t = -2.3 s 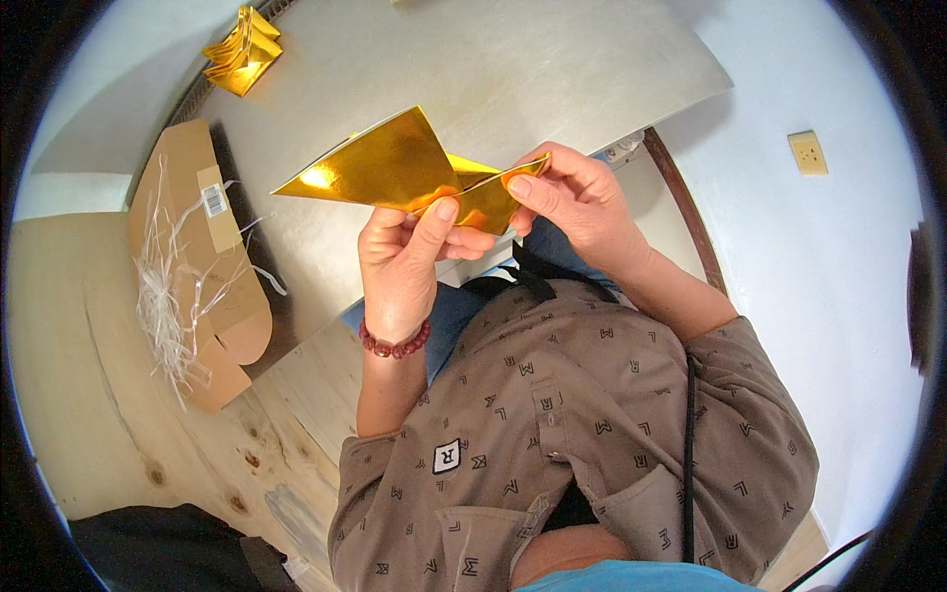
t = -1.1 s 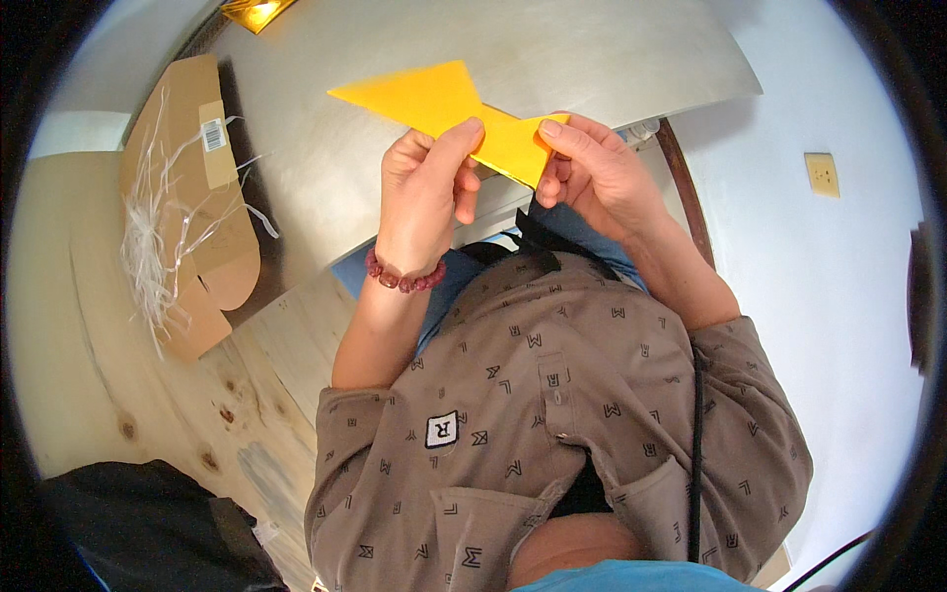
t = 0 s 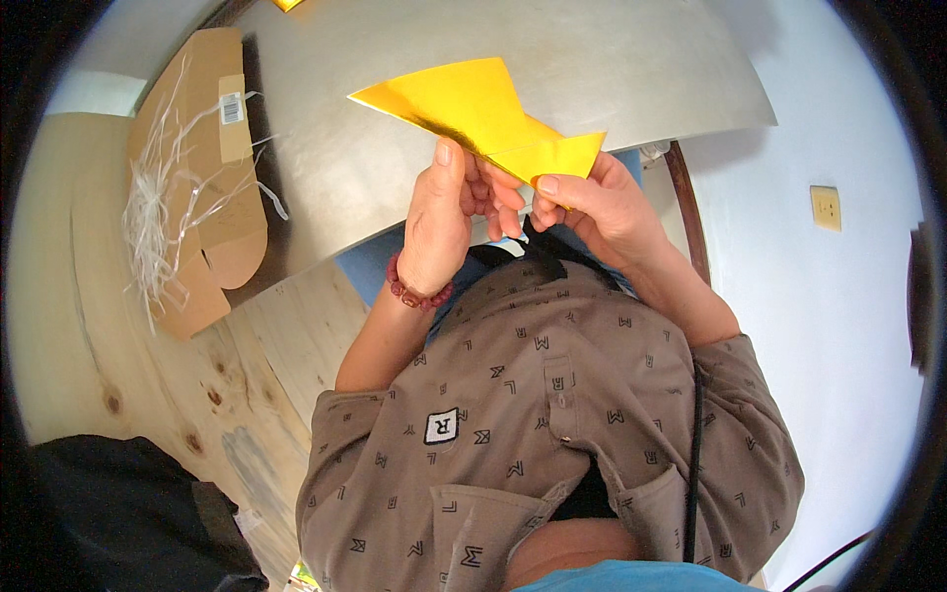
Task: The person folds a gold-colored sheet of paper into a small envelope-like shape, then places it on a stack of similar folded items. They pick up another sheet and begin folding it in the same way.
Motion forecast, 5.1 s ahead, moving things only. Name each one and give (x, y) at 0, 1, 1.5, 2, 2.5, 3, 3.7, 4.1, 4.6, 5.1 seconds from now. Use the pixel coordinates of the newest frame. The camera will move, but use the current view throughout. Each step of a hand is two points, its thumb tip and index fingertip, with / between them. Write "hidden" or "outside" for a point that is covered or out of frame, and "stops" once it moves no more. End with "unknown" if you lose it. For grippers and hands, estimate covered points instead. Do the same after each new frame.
folded gold foil paper: (488, 124) (496, 136) (487, 147) (485, 149) (481, 149) (473, 134) (471, 156) (458, 139) (473, 136) (473, 128)
left hand: (476, 155)/(502, 176) (506, 174)/(513, 185) (502, 183)/(508, 178) (500, 179)/(507, 177) (505, 181)/(511, 176) (491, 160)/(499, 161) (490, 185)/(500, 185) (473, 166)/(484, 172) (483, 155)/(487, 174) (479, 137)/(484, 168)
right hand: (542, 181)/(528, 171) (537, 194)/(526, 179) (549, 176)/(528, 158) (566, 151)/(557, 166) (575, 138)/(564, 164) (579, 133)/(552, 159) (578, 142)/(569, 157) (578, 138)/(558, 159) (566, 152)/(546, 170) (546, 159)/(535, 182)

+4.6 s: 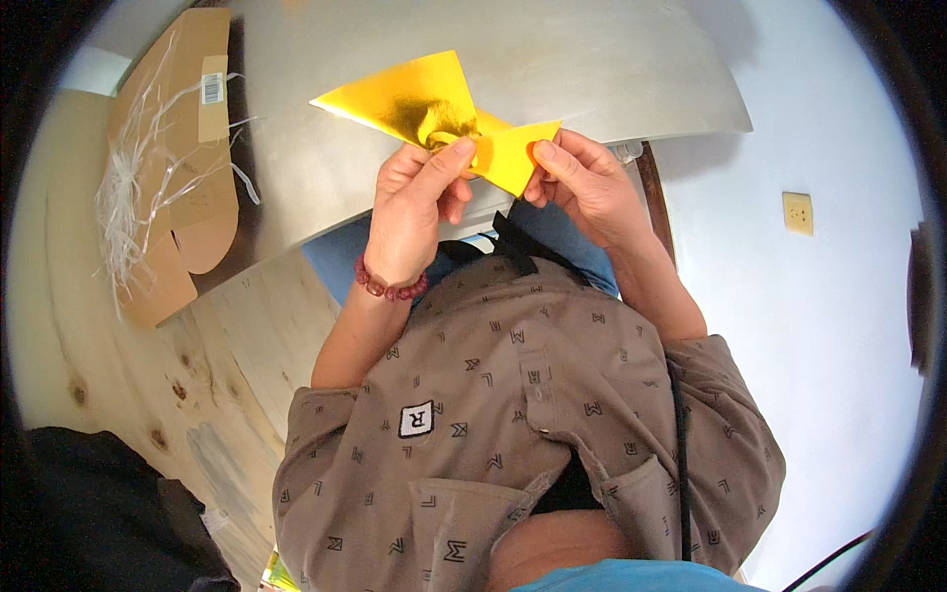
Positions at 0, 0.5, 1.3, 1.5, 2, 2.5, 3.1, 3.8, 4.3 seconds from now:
folded gold foil paper: (451, 124) (452, 117) (441, 110) (447, 115) (446, 129) (460, 106) (440, 94) (514, 152) (499, 178)
left hand: (460, 144)/(463, 162) (457, 125)/(461, 156) (448, 130)/(452, 155) (453, 147)/(462, 165) (452, 168)/(456, 175) (437, 136)/(439, 139) (381, 110)/(416, 111) (446, 178)/(448, 133) (462, 178)/(455, 158)
right hand: (543, 144)/(522, 162) (523, 151)/(510, 173) (512, 167)/(508, 175) (535, 143)/(526, 153) (571, 125)/(569, 119) (476, 177)/(486, 159) (495, 154)/(513, 155) (625, 79)/(621, 52) (518, 167)/(515, 148)

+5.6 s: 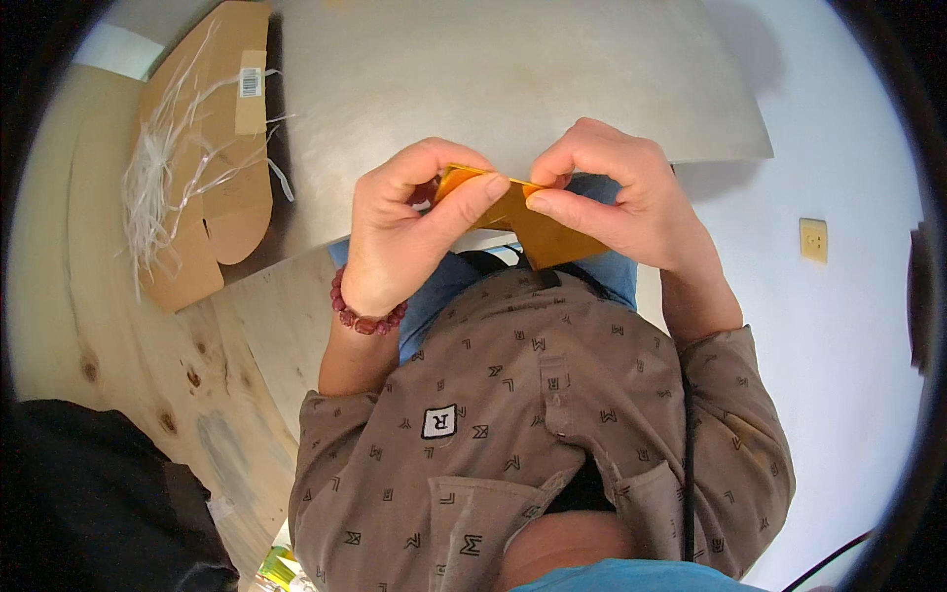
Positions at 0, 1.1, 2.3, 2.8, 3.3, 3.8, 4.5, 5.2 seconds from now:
folded gold foil paper: (521, 212) (498, 145) (515, 151) (516, 156) (522, 144) (525, 167) (531, 221) (499, 142)
left hand: (498, 187)/(492, 174) (485, 163)/(490, 191) (485, 147)/(505, 165) (499, 148)/(513, 153) (518, 165)/(511, 159) (508, 178)/(509, 175) (521, 200)/(521, 199) (463, 132)/(489, 132)
right hand: (540, 200)/(548, 194) (553, 144)/(551, 106) (523, 161)/(540, 173) (525, 161)/(543, 179) (531, 148)/(539, 169) (602, 126)/(628, 109) (538, 172)/(528, 151) (604, 148)/(594, 105)

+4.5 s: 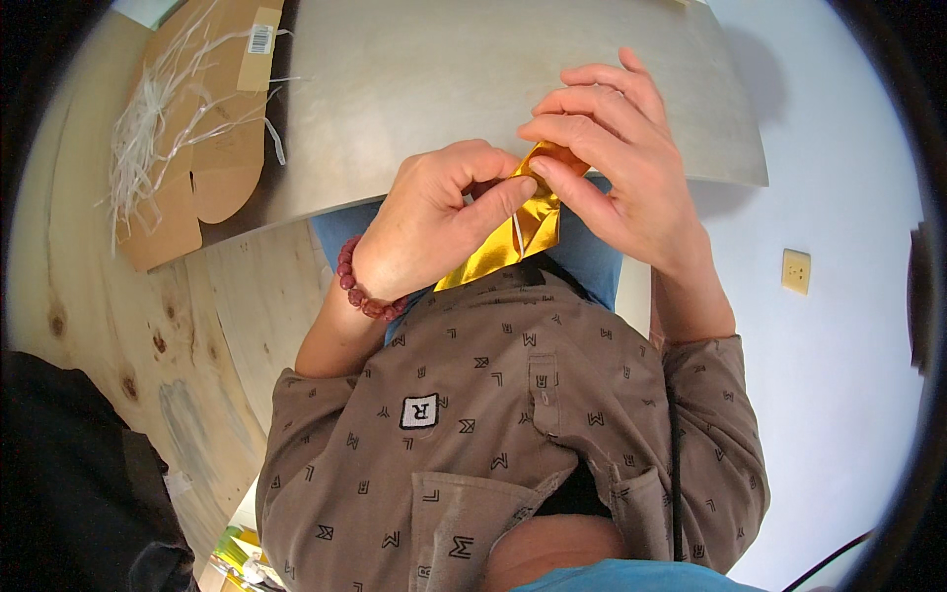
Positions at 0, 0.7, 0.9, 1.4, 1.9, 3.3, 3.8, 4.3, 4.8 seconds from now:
folded gold foil paper: (530, 212) (507, 129) (518, 127) (508, 131) (510, 122) (485, 144) (488, 141) (492, 138) (495, 134)
left hand: (521, 189)/(521, 189) (473, 113)/(498, 118) (480, 113)/(505, 116) (475, 114)/(499, 119) (481, 171)/(492, 151) (490, 166)/(497, 156) (496, 154)/(512, 149) stops
right hand: (544, 162)/(538, 140) (611, 150)/(610, 105) (556, 186)/(548, 127) (532, 188)/(520, 154) (544, 177)/(532, 156) (549, 169)/(552, 137) (552, 160)/(542, 138) (556, 152)/(552, 142) (564, 145)/(549, 137)

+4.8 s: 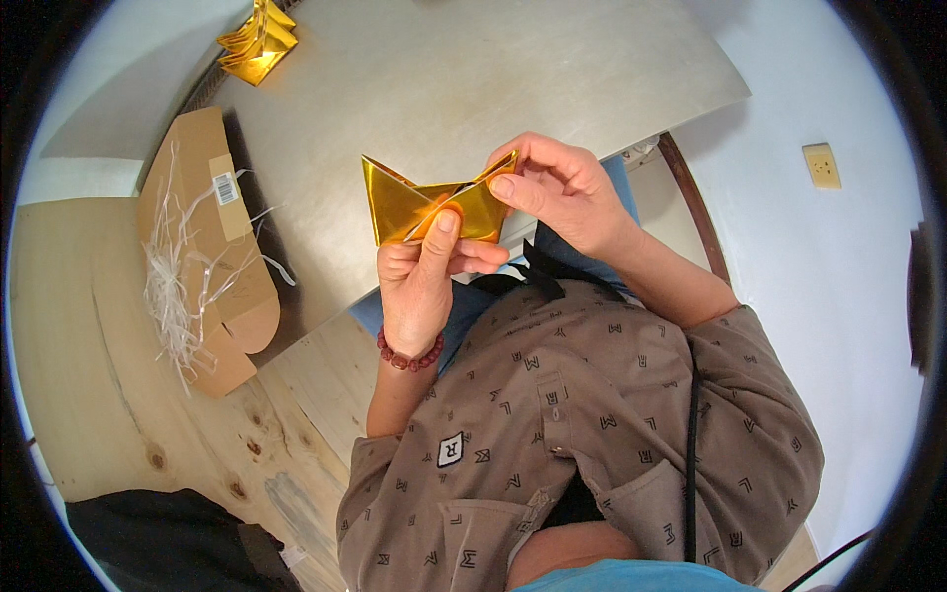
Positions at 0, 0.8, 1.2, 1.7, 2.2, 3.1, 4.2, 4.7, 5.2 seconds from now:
folded gold foil paper: (436, 203) (441, 208) (442, 210) (444, 209) (440, 201) (446, 204) (446, 199) (449, 204) (460, 206)
left hand: (439, 220)/(468, 204) (449, 217)/(473, 200) (451, 221)/(471, 199) (454, 221)/(474, 200) (438, 217)/(455, 200) (441, 217)/(450, 196) (442, 212)/(451, 195) (438, 218)/(453, 200) (454, 227)/(457, 217)
right hand: (499, 185)/(485, 181) (501, 177)/(494, 182) (506, 182)/(497, 180) (496, 196)/(488, 186) (494, 189)/(485, 183) (494, 183)/(504, 193) (500, 159)/(500, 168) (499, 189)/(523, 193) (503, 179)/(523, 189)

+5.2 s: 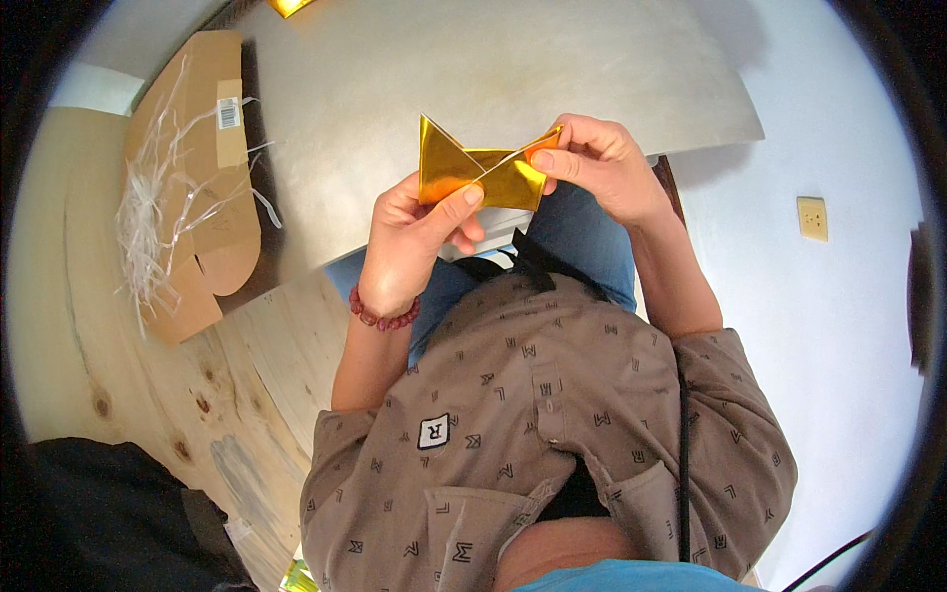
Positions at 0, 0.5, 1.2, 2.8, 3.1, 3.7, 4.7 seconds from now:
folded gold foil paper: (481, 173) (477, 165) (479, 162) (488, 182) (468, 157) (462, 143) (464, 144)
left hand: (471, 193)/(474, 185) (464, 175)/(467, 174) (467, 172)/(471, 169) (479, 196)/(480, 190) (464, 175)/(462, 168) (461, 164)/(455, 147) (393, 142)/(425, 144)
right hand: (533, 155)/(547, 170) (518, 160)/(522, 176) (525, 172)/(522, 181) (553, 130)/(547, 151) (528, 140)/(513, 131) (493, 171)/(497, 142) (495, 145)/(504, 131)

